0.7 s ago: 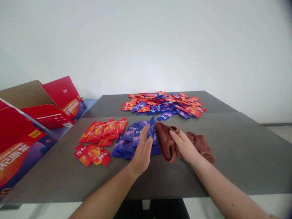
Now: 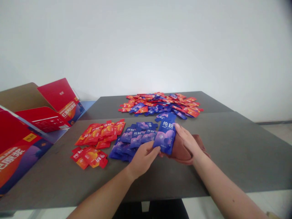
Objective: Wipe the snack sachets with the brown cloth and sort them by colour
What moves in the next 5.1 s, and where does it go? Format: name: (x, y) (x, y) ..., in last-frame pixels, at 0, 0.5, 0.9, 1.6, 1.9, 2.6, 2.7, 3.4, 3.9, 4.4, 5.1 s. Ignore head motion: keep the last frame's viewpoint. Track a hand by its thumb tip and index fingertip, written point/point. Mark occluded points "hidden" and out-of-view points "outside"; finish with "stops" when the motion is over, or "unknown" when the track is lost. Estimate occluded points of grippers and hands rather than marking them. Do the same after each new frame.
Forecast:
brown cloth: (185, 150) (181, 142) (193, 142) (178, 146) (178, 146) (178, 146) (178, 146) (178, 146) (187, 130) (182, 141) (178, 146)
blue snack sachet: (166, 134) (163, 151) (146, 133) (147, 135) (149, 137) (149, 137) (149, 137) hidden hidden hidden hidden
blue snack sachet: (162, 116) (162, 116) (162, 116) (162, 116) (161, 118) (164, 123) (164, 123) (158, 132) (152, 129) (158, 131) (165, 132)
left hand: (161, 147)/(163, 155) (164, 153)/(166, 158) (141, 136)/(140, 143) (151, 141)/(151, 138) (149, 138)/(151, 135) (150, 139)/(153, 136) (149, 139)/(153, 136) (155, 139)/(153, 144) (151, 137)/(149, 142) unknown
right hand: (176, 123)/(170, 125) (166, 134)/(164, 135) (173, 126)/(173, 125) (164, 129)/(166, 133) (162, 123)/(161, 116) (171, 125)/(163, 119) (170, 125)/(163, 121) (164, 126)/(159, 124) (183, 129)/(182, 120) (168, 126)/(166, 124) (171, 126)/(166, 128)

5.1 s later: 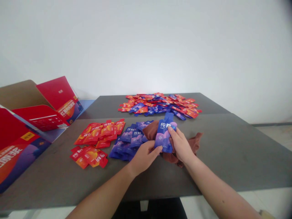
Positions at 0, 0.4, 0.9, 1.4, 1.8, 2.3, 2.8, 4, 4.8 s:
brown cloth: (178, 146) (174, 141) (177, 140) (178, 141) (177, 143) (177, 143) (179, 143) (177, 158) (180, 156)
blue snack sachet: (165, 133) (160, 125) (144, 132) (142, 131) (142, 131) (142, 131) (142, 131) (142, 131) hidden
blue snack sachet: (179, 115) (179, 115) (179, 115) (179, 115) (178, 112) (172, 108) (152, 140) (155, 147) (139, 132)
left hand: (161, 146)/(161, 151) (156, 140)/(160, 142) (138, 133)/(139, 140) (154, 146)/(160, 139) (166, 164)/(174, 164) (166, 157)/(173, 150) (147, 134)/(159, 132) (150, 139)/(154, 135) (146, 139)/(146, 131)
right hand: (171, 126)/(166, 129) (161, 147)/(155, 139) (175, 123)/(172, 128) (167, 129)/(166, 131) (177, 117)/(181, 117) (180, 115)/(178, 120) (169, 142)/(167, 140) (170, 146)/(166, 136) (181, 137)/(179, 134)

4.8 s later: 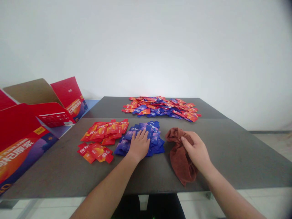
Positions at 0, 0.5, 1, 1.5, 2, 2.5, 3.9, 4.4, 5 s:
brown cloth: (181, 155) (183, 149) (183, 149) (183, 149) (183, 149) (183, 149) (186, 144) (187, 150) (179, 163)
blue snack sachet: hidden hidden hidden hidden (187, 130) (186, 130) (164, 133) (170, 143) (178, 143)
blue snack sachet: hidden hidden hidden (188, 115) (190, 122) stops
red snack sachet: hidden hidden hidden (196, 121) (195, 128) (209, 133) stops
red and orange snack sachet: hidden hidden hidden (199, 121) (213, 132) (218, 132) stops
left hand: (149, 138)/(149, 131) (167, 153)/(173, 143) (171, 171)/(180, 163) (170, 171)/(180, 163) (170, 169)/(180, 163) (169, 169)/(180, 163) (164, 145)/(167, 143) (169, 153)/(174, 157) (168, 152)/(168, 155)
right hand: (182, 137)/(180, 135) (176, 128)/(174, 130) (174, 118)/(179, 109) (181, 123)/(182, 120) (195, 132)/(195, 131) (190, 134)/(184, 129) (185, 144)/(187, 131) (191, 130)/(189, 126) (180, 138)/(179, 133)

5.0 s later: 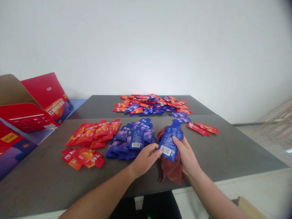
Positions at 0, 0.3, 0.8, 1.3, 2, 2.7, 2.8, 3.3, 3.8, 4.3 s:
brown cloth: (173, 163) (178, 149) (178, 156) (179, 157) (179, 156) (179, 156) (179, 156) (179, 156) (179, 161) (184, 146)
blue snack sachet: (171, 141) (161, 140) (141, 123) (138, 131) (137, 135) stops
blue snack sachet: (183, 120) (183, 120) (183, 120) (183, 120) (182, 120) (175, 123) (168, 126) (173, 119) (161, 140) (160, 140)
left hand: (162, 151)/(162, 154) (159, 146)/(163, 148) (139, 133)/(141, 134) (144, 136)/(144, 138) (162, 157)/(167, 159) (164, 160)/(168, 161) (164, 159)/(168, 161) (163, 157)/(168, 158) (159, 147)/(159, 154) (159, 146)/(161, 151)
right hand: (173, 137)/(171, 131) (179, 145)/(179, 133) (173, 133)/(171, 131) (169, 137)/(168, 134) (172, 126)/(175, 125) (168, 128)/(171, 125) (167, 129)/(169, 123) (177, 120)/(175, 123) (174, 139)/(167, 137) (184, 145)/(188, 131)

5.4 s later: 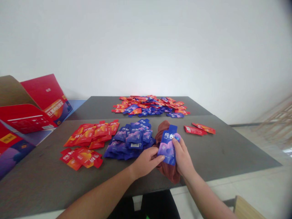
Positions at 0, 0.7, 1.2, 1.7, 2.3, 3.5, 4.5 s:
brown cloth: (170, 161) (166, 156) (173, 148) stops
blue snack sachet: (168, 145) (162, 129) (139, 134) (142, 129) (155, 130) stops
left hand: (163, 157)/(161, 161) (159, 151)/(161, 151) (134, 133)/(133, 140) (135, 137)/(139, 131) (155, 154)/(163, 152) (157, 159)/(165, 160) (157, 158)/(166, 159)
right hand: (174, 139)/(171, 136) (157, 151)/(157, 140) (171, 131)/(171, 129) (171, 131)/(171, 129) (165, 128)/(164, 121) (163, 121)/(164, 119) unknown

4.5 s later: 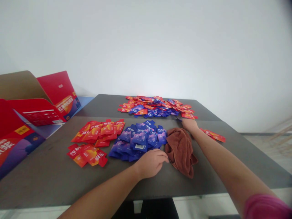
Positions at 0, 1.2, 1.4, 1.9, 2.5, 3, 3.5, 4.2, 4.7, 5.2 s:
brown cloth: (180, 151) (184, 148) (183, 151) (180, 160) (181, 170) (183, 155) (181, 154) (188, 147) (190, 143) (190, 143)
blue snack sachet: hidden (161, 137) (165, 139) (171, 144) (173, 146) (168, 154) (161, 134) stops
red snack sachet: (207, 138) (207, 138) (207, 138) (207, 138) (207, 138) (207, 138) (207, 138) (207, 138) (207, 138) (199, 134)
left hand: (162, 162)/(171, 164) (161, 150)/(159, 159) (165, 156)/(165, 162) (164, 162)/(167, 165) (167, 157)/(168, 161) (168, 158)/(171, 158) (161, 147)/(163, 149) (167, 156)/(168, 156) (167, 157)/(170, 158) (168, 158)/(170, 159)

